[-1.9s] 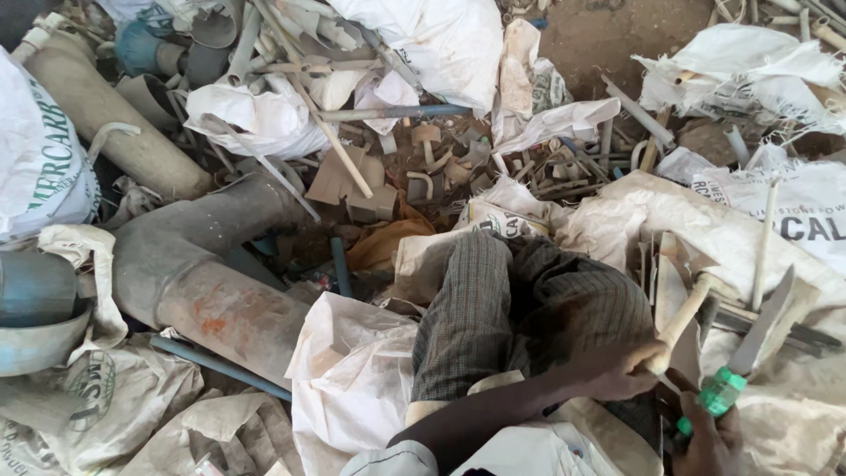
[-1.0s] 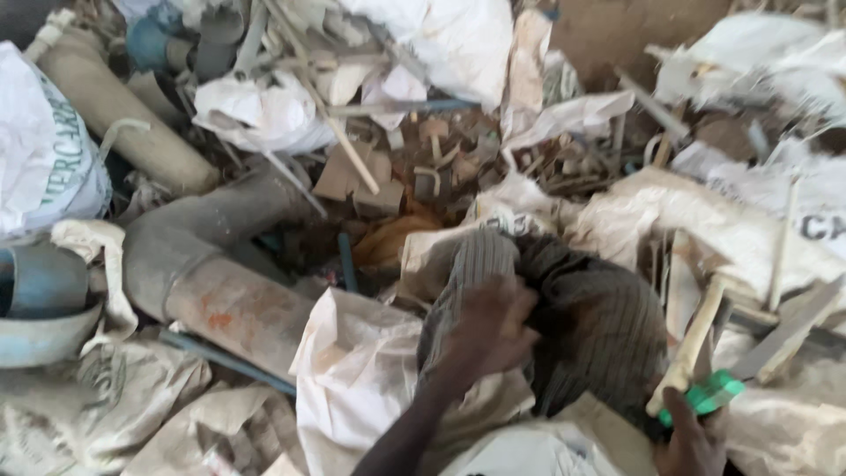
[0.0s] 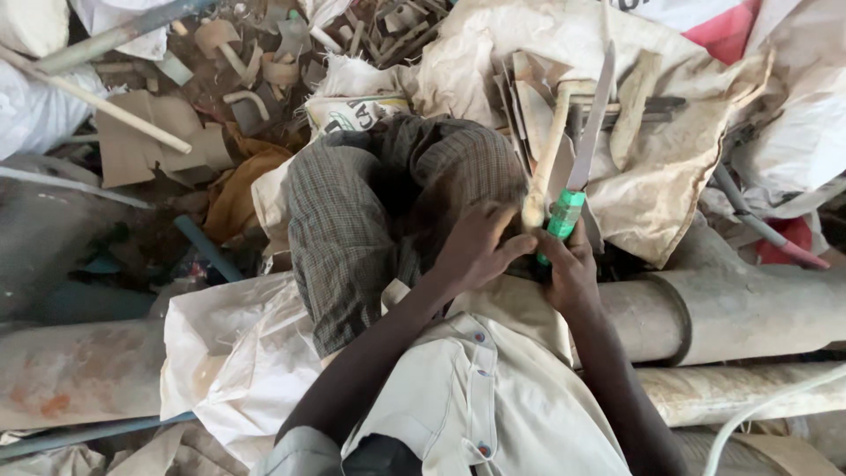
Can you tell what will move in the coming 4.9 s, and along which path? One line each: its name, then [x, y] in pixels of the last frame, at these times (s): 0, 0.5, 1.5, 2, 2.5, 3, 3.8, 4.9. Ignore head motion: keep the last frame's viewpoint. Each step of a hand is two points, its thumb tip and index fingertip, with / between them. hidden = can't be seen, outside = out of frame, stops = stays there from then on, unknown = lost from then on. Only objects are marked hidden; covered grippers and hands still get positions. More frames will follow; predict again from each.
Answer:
knife with green handle: [576, 182] [609, 200] [554, 204] [596, 178] [574, 197] [599, 170] [586, 184] [623, 158]
thin cream plastic pipe with end fittings: [547, 153] [548, 157] [534, 178] [525, 177] [530, 181] [522, 174] [525, 183] [523, 182]
left hand: [534, 243]/[515, 204] [539, 221]/[525, 213] [426, 253]/[431, 235] [434, 248]/[436, 237] [426, 240]/[434, 232] [429, 240]/[438, 233] [432, 245]/[436, 236] [447, 265]/[442, 251]
right hand: [534, 245]/[540, 222] [571, 234]/[573, 231] [564, 241]/[571, 220] [594, 220]/[611, 189] [581, 219]/[590, 194] [592, 204]/[607, 177] [593, 212]/[605, 182] [610, 188]/[625, 162]

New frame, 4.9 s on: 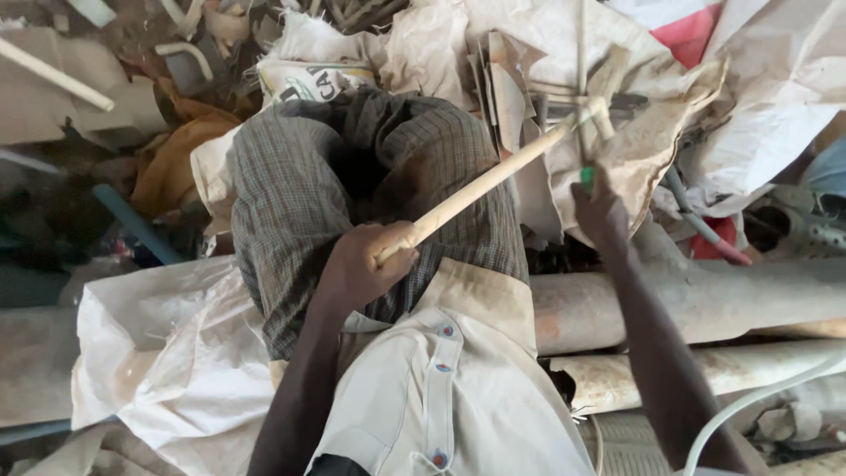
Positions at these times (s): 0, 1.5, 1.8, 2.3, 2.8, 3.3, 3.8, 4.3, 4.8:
knife with green handle: [586, 156] [532, 190] [571, 167] [553, 168] [541, 173] [539, 181] [541, 186] [540, 190] [522, 195]
thin cream plastic pipe with end fittings: [500, 173] [504, 178] [501, 173] [497, 170] [492, 171] [493, 171] [495, 173] [489, 179] [479, 181]
left hand: [414, 257]/[409, 241] [408, 236]/[404, 212] [406, 230]/[403, 213] [394, 223]/[400, 219] [381, 210]/[382, 220] [386, 207]/[386, 200] [385, 205]/[386, 205] [396, 215]/[395, 216] [396, 216]/[394, 210]
right hand: [571, 185]/[587, 161] [538, 218]/[551, 188] [560, 196]/[572, 176] [547, 203]/[560, 184] [539, 203]/[551, 180] [539, 209]/[547, 186] [543, 213]/[552, 194] [546, 217]/[555, 189] [530, 222]/[538, 195]

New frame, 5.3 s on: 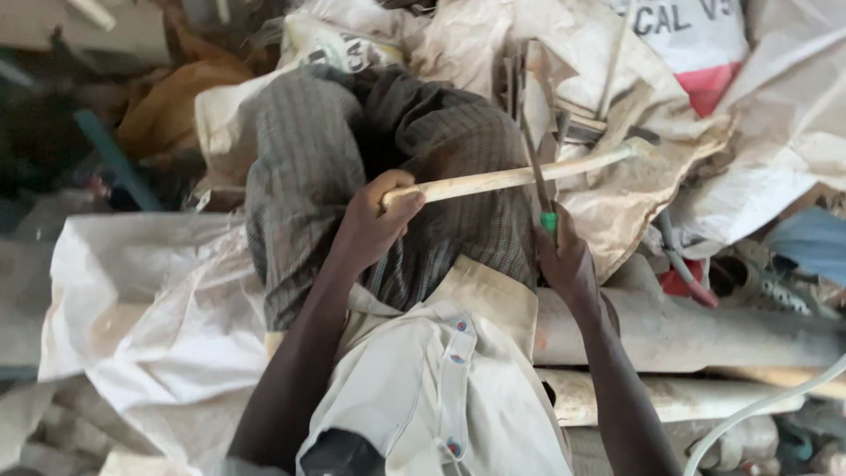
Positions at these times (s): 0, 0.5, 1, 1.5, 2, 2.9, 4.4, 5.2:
knife with green handle: [543, 198] [559, 203] [545, 209] [534, 205] [551, 202] [548, 211] [541, 207] [594, 202]
left hand: [423, 197]/[420, 193] [429, 197]/[427, 189] [433, 204]/[429, 194] [432, 197]/[428, 191] [428, 198]/[425, 192] [436, 201]/[429, 193] [413, 181]/[413, 179] [427, 192]/[421, 184]
right hand: [546, 224]/[557, 204] [560, 230]/[570, 206] [556, 234]/[556, 233] [541, 230]/[544, 220] [554, 224]/[558, 207] [553, 231]/[558, 215] [549, 229]/[556, 213] [586, 225]/[586, 219]

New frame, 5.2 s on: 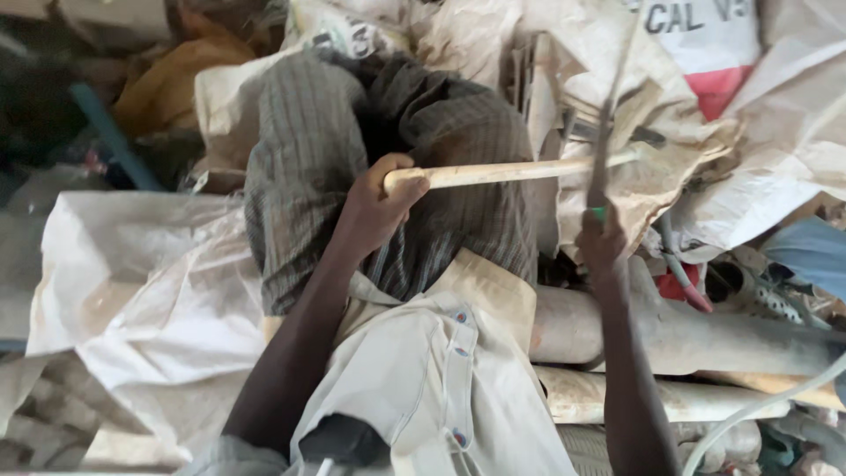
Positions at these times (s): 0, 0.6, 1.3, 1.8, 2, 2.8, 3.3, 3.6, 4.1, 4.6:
knife with green handle: [596, 193] [548, 216] [615, 192] [599, 182] [551, 204] [548, 208] [559, 199] [544, 201] [537, 214] [554, 206]
thin cream plastic pipe with end fittings: [513, 171] [523, 174] [525, 167] [519, 166] [528, 173] [538, 170] stops
left hand: [423, 186]/[417, 178] [429, 187]/[422, 180] [426, 210]/[426, 218] [423, 224]/[424, 195] [433, 234]/[432, 199] [437, 244]/[436, 223] [439, 234]/[435, 215] stops
right hand: [587, 217]/[589, 211] [556, 235]/[564, 216] [601, 201]/[601, 193] [588, 198]/[585, 193] [564, 224]/[565, 211] [560, 222]/[566, 203] [563, 215]/[570, 199] [555, 216]/[557, 204] [552, 228]/[554, 216] [551, 225]/[560, 206]

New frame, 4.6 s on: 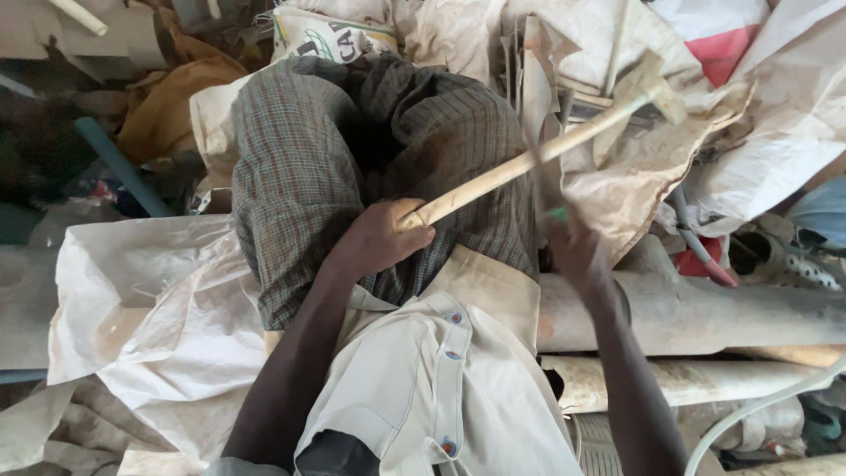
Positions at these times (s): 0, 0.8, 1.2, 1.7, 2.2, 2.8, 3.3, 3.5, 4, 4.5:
knife with green handle: [551, 197] [527, 210] [575, 186] [558, 189] [541, 195] [539, 202] [547, 202] [605, 184] [592, 179] [572, 184]
right hand: [549, 217]/[557, 197] [539, 227]/[544, 206] [577, 204]/[575, 193] [565, 211]/[568, 193] [556, 215]/[556, 200] [549, 218]/[557, 201] [553, 224]/[562, 207] [590, 200]/[592, 193] [577, 197]/[580, 189] [568, 207]/[573, 192]

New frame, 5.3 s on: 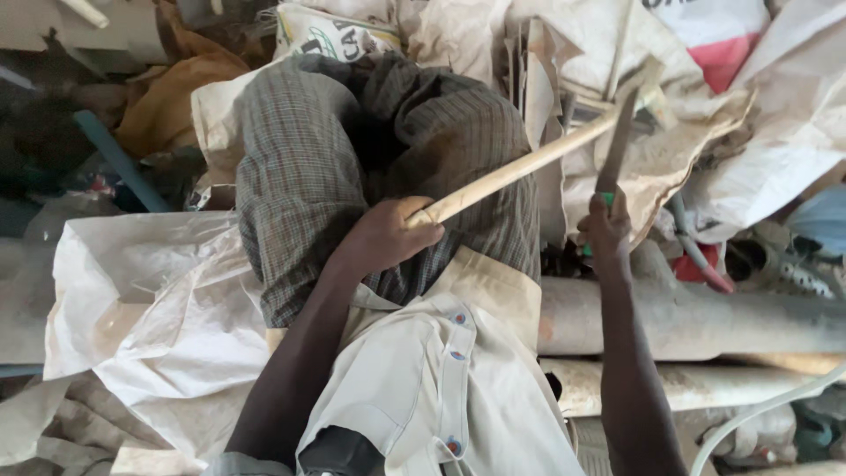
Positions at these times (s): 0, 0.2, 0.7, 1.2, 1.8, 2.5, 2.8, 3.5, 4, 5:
knife with green handle: [607, 182] [557, 202] [573, 200] [553, 196] [551, 184] [608, 188] [560, 181] [581, 167] [588, 169] [611, 184]
thin cream plastic pipe with end fittings: [533, 161] [536, 167] [542, 169] [528, 168] [525, 159] [525, 169] [527, 163] [493, 170] [499, 166] [505, 165]
left hand: [439, 231]/[435, 222] [439, 231]/[437, 225] [443, 226]/[441, 217] [435, 208]/[431, 199] [412, 183]/[413, 202] [423, 193]/[425, 183] [418, 183]/[421, 176] [383, 183]/[389, 184] [379, 174]/[385, 180] [397, 181]/[400, 182]
right hand: [594, 192]/[593, 189] [560, 217]/[560, 208] [573, 219]/[577, 205] [554, 212]/[557, 203] [555, 205]/[563, 185] [596, 192]/[598, 189] [563, 202]/[563, 192] [568, 178]/[565, 177] [573, 179]/[571, 183] [596, 194]/[594, 198]

